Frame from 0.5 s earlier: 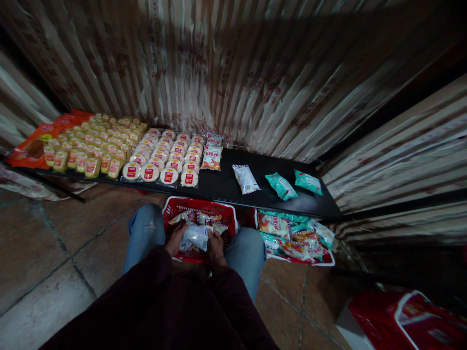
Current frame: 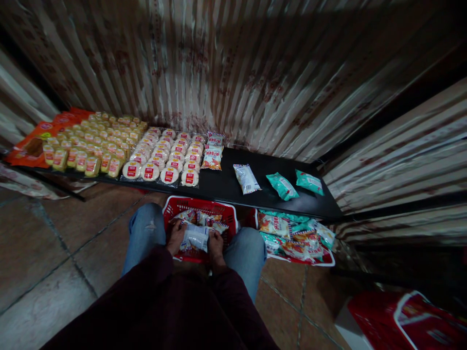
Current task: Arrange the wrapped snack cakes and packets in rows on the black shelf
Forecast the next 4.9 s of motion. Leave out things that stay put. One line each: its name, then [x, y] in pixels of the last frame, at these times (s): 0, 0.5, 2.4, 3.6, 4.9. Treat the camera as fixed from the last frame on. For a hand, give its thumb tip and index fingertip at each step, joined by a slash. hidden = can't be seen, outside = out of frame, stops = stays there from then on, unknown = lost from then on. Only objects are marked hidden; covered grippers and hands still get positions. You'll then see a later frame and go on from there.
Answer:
white and orange snack packet: [196, 236] [201, 234] [204, 224] [198, 227] [207, 222]
left hand: [188, 224]/[186, 221] [192, 228]/[189, 230] [194, 227]/[195, 227] [197, 223]/[195, 224] [203, 218]/[203, 218]
right hand: [211, 229]/[207, 232] [217, 231]/[213, 233] [208, 230]/[209, 223] [207, 228]/[204, 225] [215, 224]/[213, 222]

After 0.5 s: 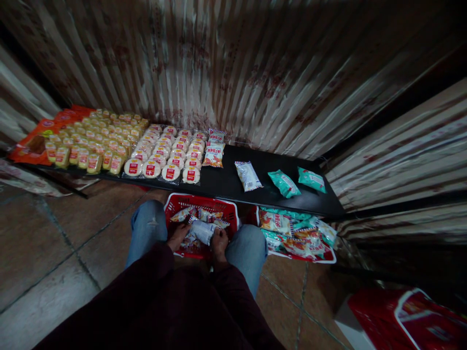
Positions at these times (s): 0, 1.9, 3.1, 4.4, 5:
white and orange snack packet: [202, 230] [206, 221] [199, 224] [209, 219] [212, 210]
left hand: [194, 225]/[191, 227] [196, 224]/[196, 224] [198, 220]/[196, 221] [205, 215]/[204, 215] [205, 206]/[206, 206]
right hand: [218, 228]/[214, 230] [209, 227]/[210, 220] [209, 225]/[206, 222] [216, 221]/[214, 219] [219, 212]/[216, 211]

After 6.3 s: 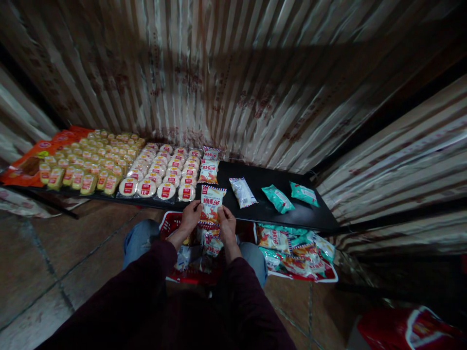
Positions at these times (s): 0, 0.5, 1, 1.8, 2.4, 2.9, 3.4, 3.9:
white and orange snack packet: [212, 204] [211, 197] [212, 190] [211, 182] [210, 180] stops
left hand: [202, 206]/[203, 203] [203, 203]/[203, 195] [204, 203]/[204, 191] [205, 196]/[206, 185] [207, 197]/[206, 184] [207, 198]/[208, 185] [208, 199]/[209, 185] [207, 202]/[210, 188]
right hand: [220, 209]/[218, 204] [219, 199]/[218, 195] [220, 192]/[218, 191] [219, 185]/[216, 184] [218, 186]/[218, 184] [216, 183]/[219, 180] [215, 180]/[219, 178] [218, 186]/[221, 183]

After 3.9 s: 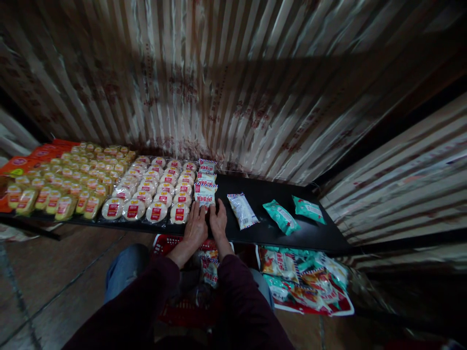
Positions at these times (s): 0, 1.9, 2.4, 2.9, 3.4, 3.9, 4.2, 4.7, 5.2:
white and orange snack packet: [205, 194] [203, 205] stops
white and orange snack packet: hidden [184, 293] [185, 288] [185, 284] [182, 288] [187, 287] [191, 288] [188, 288] [191, 284]
left hand: [202, 223]/[205, 207] [185, 305]/[187, 287] unknown
right hand: [214, 205]/[218, 200] [191, 283]/[188, 282] [201, 278]/[196, 276] [198, 277]/[195, 279] [192, 282]/[194, 289] [198, 272]/[194, 273] [203, 268]/[203, 269] [198, 268]/[199, 269] [203, 262]/[205, 259]

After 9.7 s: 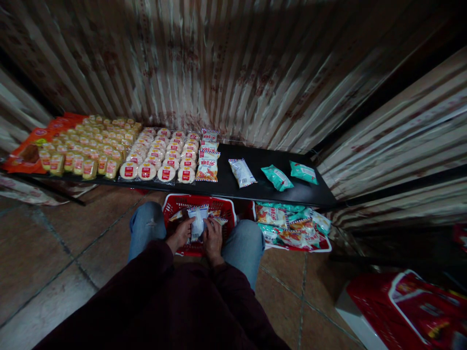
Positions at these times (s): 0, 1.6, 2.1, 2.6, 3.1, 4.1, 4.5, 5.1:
white and orange snack packet: [197, 223] [207, 219] [210, 218] [209, 217] [209, 210] [210, 180] [211, 177] [210, 174]
left hand: [195, 217]/[197, 222] [201, 224]/[199, 216] [203, 222]/[201, 217] [202, 216]/[200, 214] [206, 207]/[204, 203] [205, 190]/[202, 178] [205, 189]/[202, 176] [203, 184]/[202, 171]
right hand: [209, 231]/[204, 220] [211, 229]/[216, 219] stops

